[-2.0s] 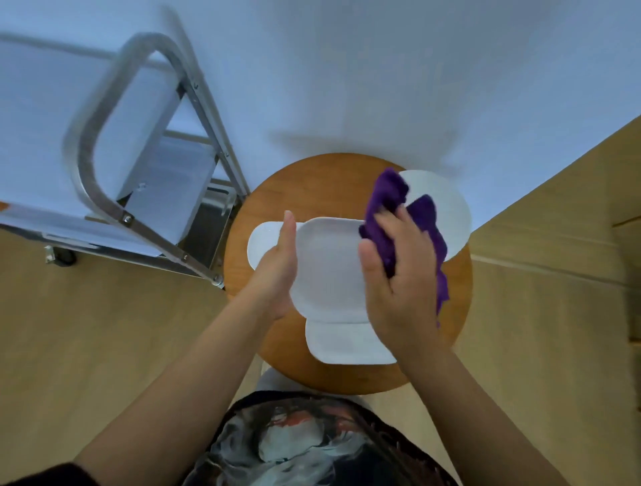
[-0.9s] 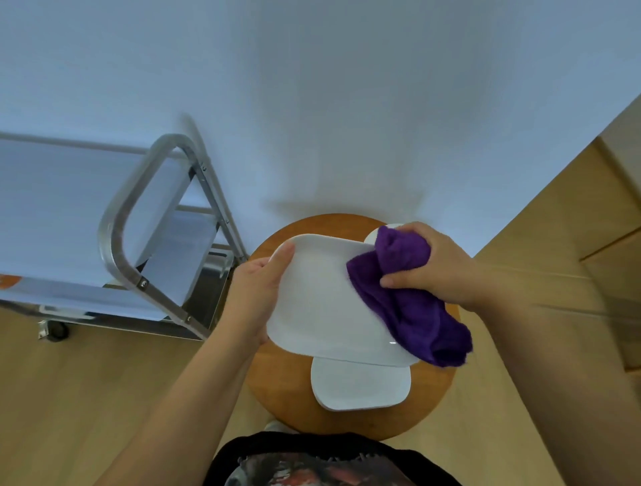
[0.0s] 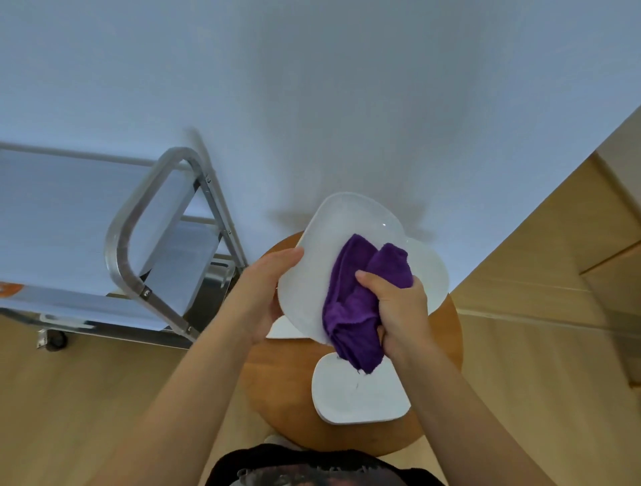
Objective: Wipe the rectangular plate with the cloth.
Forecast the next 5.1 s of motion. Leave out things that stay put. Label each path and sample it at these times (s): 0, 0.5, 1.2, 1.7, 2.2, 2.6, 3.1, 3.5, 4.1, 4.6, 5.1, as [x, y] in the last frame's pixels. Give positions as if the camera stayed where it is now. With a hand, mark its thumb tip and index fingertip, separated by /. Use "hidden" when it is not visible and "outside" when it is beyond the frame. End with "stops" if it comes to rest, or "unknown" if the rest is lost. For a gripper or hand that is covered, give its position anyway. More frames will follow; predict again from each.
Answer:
purple cloth: [361, 301] [354, 319] [447, 316] [307, 265] [370, 271] [388, 287] [356, 308] [386, 277] [332, 363] [347, 349] [331, 348]
white rectangular plate: [340, 261] [342, 235] [317, 266] [371, 266] [307, 248] [330, 227] [335, 237] [333, 260] [266, 271] [300, 307] [295, 304]
left hand: [303, 247]/[308, 251] [294, 228]/[320, 235] [281, 260]/[282, 243] [316, 259]/[317, 255] [249, 219]/[259, 258] [271, 204]/[292, 206] [292, 221]/[322, 223] [284, 247]/[305, 243] [251, 264]/[261, 266] [272, 342]/[302, 328] [273, 343]/[289, 321]
right hand: [352, 270]/[374, 264] [343, 298]/[350, 292] [401, 288]/[391, 299] [268, 285]/[302, 215] [350, 204]/[360, 225] [389, 221]/[387, 225] [350, 243]/[363, 234] [383, 208]/[386, 211] [314, 313]/[312, 314] [359, 313]/[364, 314] [341, 319]/[341, 320]

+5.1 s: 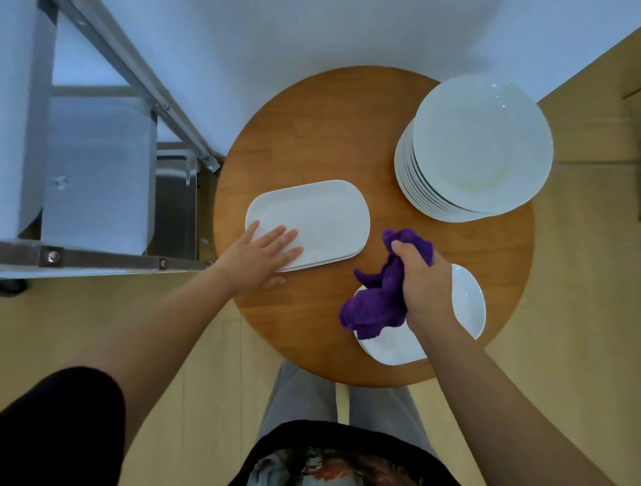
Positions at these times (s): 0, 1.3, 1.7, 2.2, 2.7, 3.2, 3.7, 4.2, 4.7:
purple cloth: [386, 291] [523, 321] [524, 297] [504, 308] [458, 330] [499, 307] [471, 332] [501, 327] [466, 335]
white rectangular plate: [309, 223] [367, 254] stops
white rectangular plate: [421, 316] [420, 315] [466, 323] [490, 317] [450, 302] [440, 319] [490, 292] [429, 305] [410, 275]
left hand: [286, 276]/[300, 241] [368, 296]/[375, 301] [398, 298]/[411, 302] [402, 280]/[433, 288] [362, 289]/[389, 297] [356, 280]/[372, 277] [390, 284]/[425, 297] [376, 235]/[386, 250] [357, 296]/[381, 289]
right hand: [393, 243]/[395, 247] [543, 301]/[551, 258] [476, 280]/[518, 256] [447, 325]/[442, 270] [422, 403]/[385, 363] [493, 366]/[455, 338] [451, 358]/[434, 324] [500, 345]/[482, 312] [464, 354]/[447, 314]

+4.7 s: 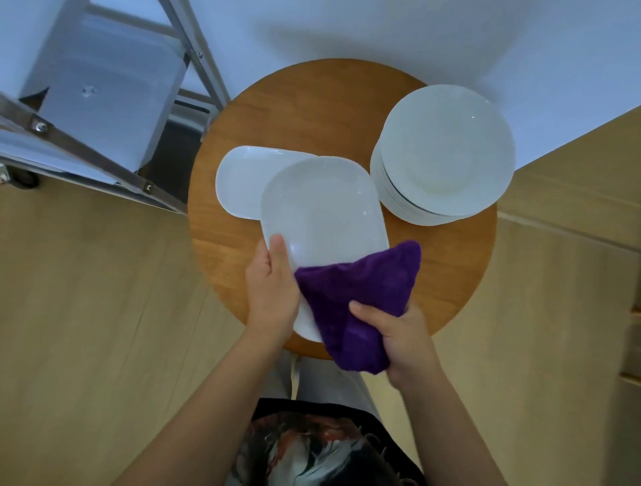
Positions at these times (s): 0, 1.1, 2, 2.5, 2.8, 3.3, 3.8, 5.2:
purple cloth: [361, 301] [388, 275] [359, 287] [385, 262] [402, 247] [429, 221] [290, 245] [342, 179]
white rectangular plate: [327, 230] [339, 259] [346, 359] [397, 309] [375, 277] [334, 247] [337, 225] [273, 200]
left hand: [271, 229]/[293, 230] [273, 227]/[285, 238] [356, 225]/[356, 270] [338, 199]/[356, 221] [302, 198]/[323, 214] [266, 206]/[293, 233] [255, 202]/[276, 228] [217, 191]/[215, 206]
right hand: [346, 310]/[356, 283] [376, 279]/[383, 265] [343, 271]/[349, 264] unknown

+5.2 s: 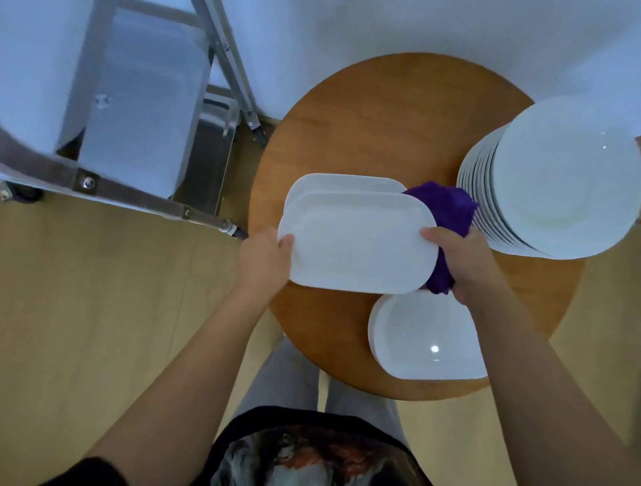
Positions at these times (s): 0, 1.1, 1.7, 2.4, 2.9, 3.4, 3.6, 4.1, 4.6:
purple cloth: [448, 220] [519, 282] [556, 342] [538, 338] [501, 326] [450, 324] [437, 348] [467, 374] [456, 350]
white rectangular plate: [359, 243] [350, 217] stops
white rectangular plate: [429, 337] [429, 337] [423, 329] [428, 331] [435, 327] [471, 334] [454, 338] [438, 339] [465, 356]
left hand: [287, 231]/[283, 246] [371, 305]/[347, 322] [371, 330]/[363, 351] [373, 342]/[372, 359] [401, 321]/[399, 312] [406, 323]/[433, 325] [384, 309]/[423, 322] [377, 311]/[397, 337] [407, 302]/[434, 323]
right hand: [419, 229]/[425, 216] [493, 282]/[516, 281] [532, 342]/[543, 333] [509, 339]/[521, 337] [478, 334]/[478, 340] [425, 337]/[427, 300] [419, 377]/[396, 333] [457, 418]/[441, 371] [421, 385]/[410, 328]

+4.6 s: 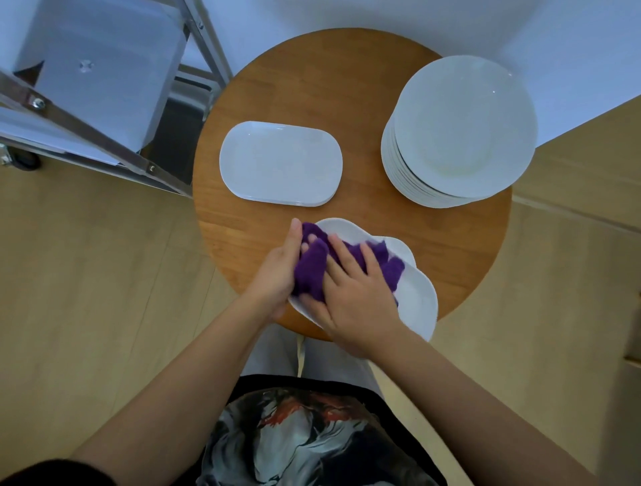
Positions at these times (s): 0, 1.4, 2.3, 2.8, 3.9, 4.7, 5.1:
purple cloth: [340, 263] [415, 293] [325, 246] [293, 246] [407, 258] [424, 262] [397, 238]
white rectangular plate: [366, 284] [372, 243] [342, 329] [330, 319] [340, 295] [366, 274] [351, 259]
left hand: [298, 216]/[328, 242] [332, 244]/[326, 244] [315, 323]/[345, 296] [310, 303]/[330, 274] [296, 301]/[336, 271] [327, 258]/[356, 263] [323, 219]/[340, 211]
right hand: [301, 286]/[305, 245] [400, 251]/[401, 227] [329, 260]/[311, 219] [311, 256]/[297, 215] [399, 213]/[391, 216] [405, 222]/[420, 211] [379, 217]/[407, 184]

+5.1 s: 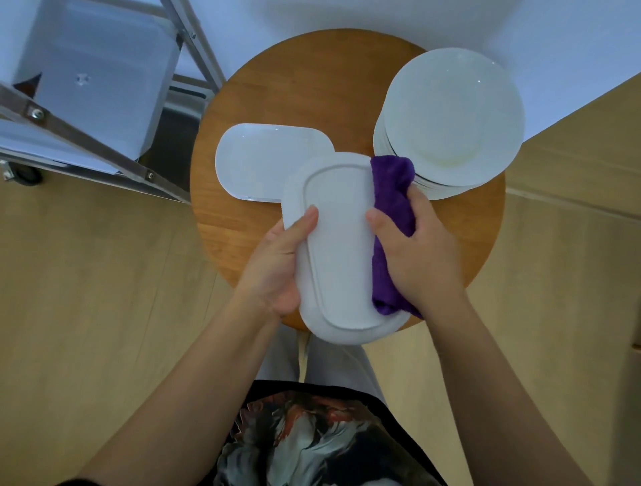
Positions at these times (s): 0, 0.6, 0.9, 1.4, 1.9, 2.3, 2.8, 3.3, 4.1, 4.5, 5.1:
purple cloth: [391, 225] [365, 213] [303, 210] [391, 279] [405, 280] [435, 252] [362, 192] [251, 244] [315, 212] [312, 215] [392, 270]
white rectangular plate: [346, 248] [341, 248] [311, 200] [312, 226] [352, 221] [342, 213] [325, 217] [279, 204] [283, 167] [281, 168] [274, 161]
left hand: [316, 209]/[333, 202] [340, 224]/[351, 213] [280, 181]/[305, 184] [291, 189]/[305, 192] [359, 264]/[352, 203] [270, 197]/[297, 190] [286, 188]/[306, 184] [203, 173]/[248, 178] [228, 143]/[230, 160] [224, 148]/[210, 149] [311, 262]/[290, 262]
right hand: [371, 205]/[398, 173] [366, 191]/[382, 168] [291, 216]/[294, 179] [403, 261]/[393, 250] [396, 238]/[397, 216] [425, 227]/[433, 219] [327, 195]/[358, 171] [246, 255]/[240, 256] [322, 197]/[313, 195] [318, 193]/[308, 199] [398, 252]/[391, 251]

